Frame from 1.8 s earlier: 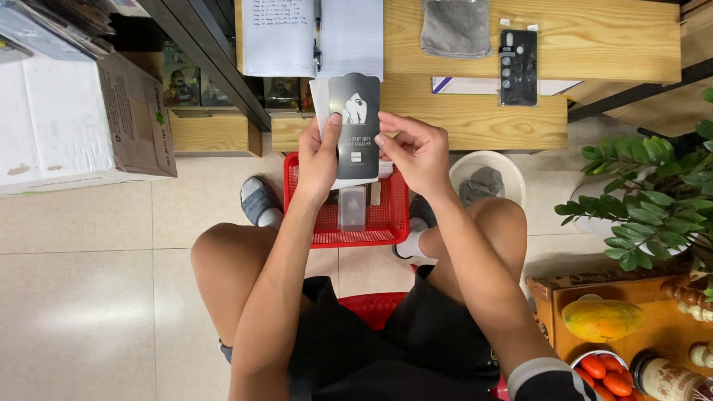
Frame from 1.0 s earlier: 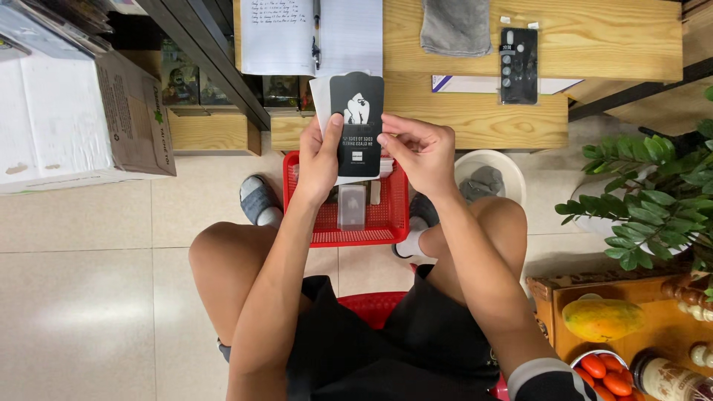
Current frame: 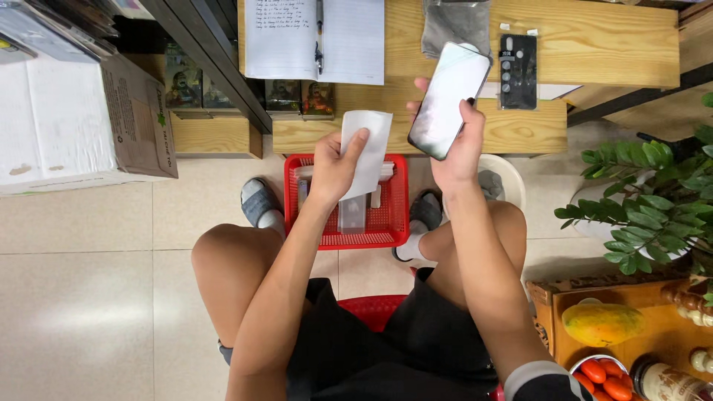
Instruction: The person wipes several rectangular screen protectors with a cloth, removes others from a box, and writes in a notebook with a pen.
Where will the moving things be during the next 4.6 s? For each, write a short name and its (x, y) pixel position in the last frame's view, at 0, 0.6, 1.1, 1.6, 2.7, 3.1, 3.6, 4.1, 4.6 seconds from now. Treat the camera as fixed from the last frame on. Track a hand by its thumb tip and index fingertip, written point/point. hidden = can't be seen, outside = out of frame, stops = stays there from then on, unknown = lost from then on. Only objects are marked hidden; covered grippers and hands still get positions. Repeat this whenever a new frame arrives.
black screen protector with gorilla logo: (449, 101) (451, 102) (424, 107) (407, 135) hidden hidden hidden hidden hidden
white paper sleeve: (365, 154) (385, 169) (390, 185) (389, 189) (351, 182) hidden hidden hidden hidden
open lined notebook: (315, 38) (315, 38) (315, 38) (315, 38) (315, 38) (315, 38) (315, 38) (314, 32) (325, 53)
black and clear pen: (319, 39) (319, 39) (319, 39) (319, 39) (319, 39) (319, 39) (319, 39) (319, 39) (337, 47)
left hand: (365, 133)/(364, 152) (389, 158)/(383, 174) (402, 166)/(398, 180) (401, 173)/(399, 184) (322, 143)/(345, 147) (338, 146)/(354, 140) (362, 141)/(360, 145) (334, 126)/(337, 130) (266, 117)/(254, 116)
right hand: (457, 102)/(445, 77) (491, 92)/(448, 72) (462, 104)/(417, 78) (475, 102)/(426, 96) (355, 167)/(357, 172) (359, 205)/(364, 213) (340, 151)/(341, 152) (315, 85)/(306, 33) (351, 69)/(342, 61)

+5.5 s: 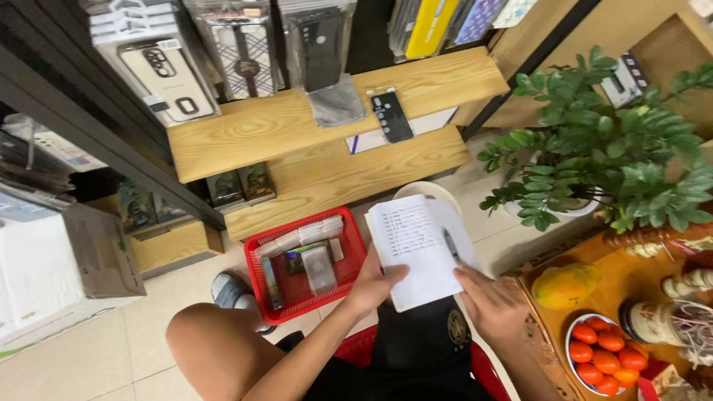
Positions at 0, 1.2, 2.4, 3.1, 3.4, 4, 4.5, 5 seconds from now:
black and clear pen: (455, 252) (545, 278) (444, 288) (461, 263) (448, 275) (381, 308) (450, 322) (463, 306)
left hand: (407, 268)/(391, 236) (409, 278)/(396, 251) (405, 275)/(393, 259) (416, 263)/(413, 276) (414, 266)/(408, 280) (405, 275)/(378, 287) (415, 267)/(411, 275) (411, 266)/(412, 271)
right hand: (459, 286)/(457, 274) (585, 277)/(537, 293) (419, 289)/(431, 276) (434, 261)/(432, 243) (416, 264)/(419, 263) (354, 316)/(343, 300) (442, 318)/(404, 301) (456, 313)/(443, 284)

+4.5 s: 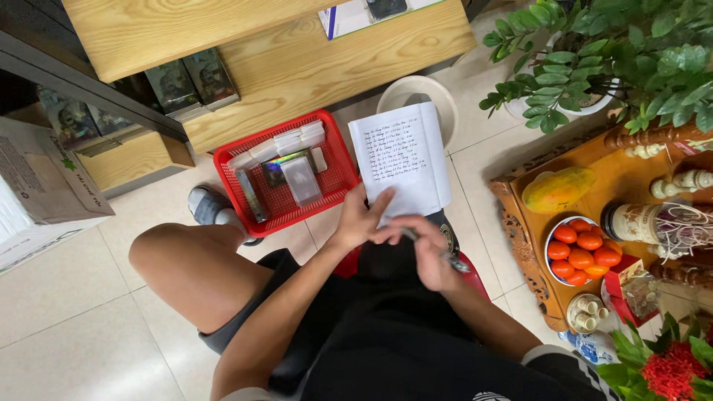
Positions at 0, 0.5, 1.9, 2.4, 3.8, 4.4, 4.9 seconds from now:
black and clear pen: (435, 246) (450, 227) (428, 188) (426, 194) (420, 199) stops
left hand: (398, 183)/(393, 191) (393, 182)/(394, 186) (395, 186)/(391, 185) (386, 186)/(389, 189) (380, 188)/(382, 202) stops
right hand: (426, 241)/(384, 221) (442, 232)/(429, 200) (405, 172)/(393, 174) (393, 180)/(396, 179) (386, 181)/(391, 184) stops

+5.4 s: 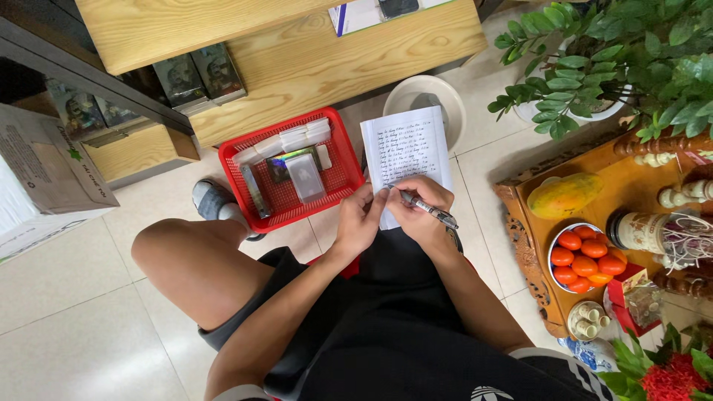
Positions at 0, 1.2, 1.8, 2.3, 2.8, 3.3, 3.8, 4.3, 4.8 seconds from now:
left hand: (384, 192)/(384, 207) (383, 192)/(382, 207) (383, 189)/(387, 199) (397, 188)/(392, 188) stops

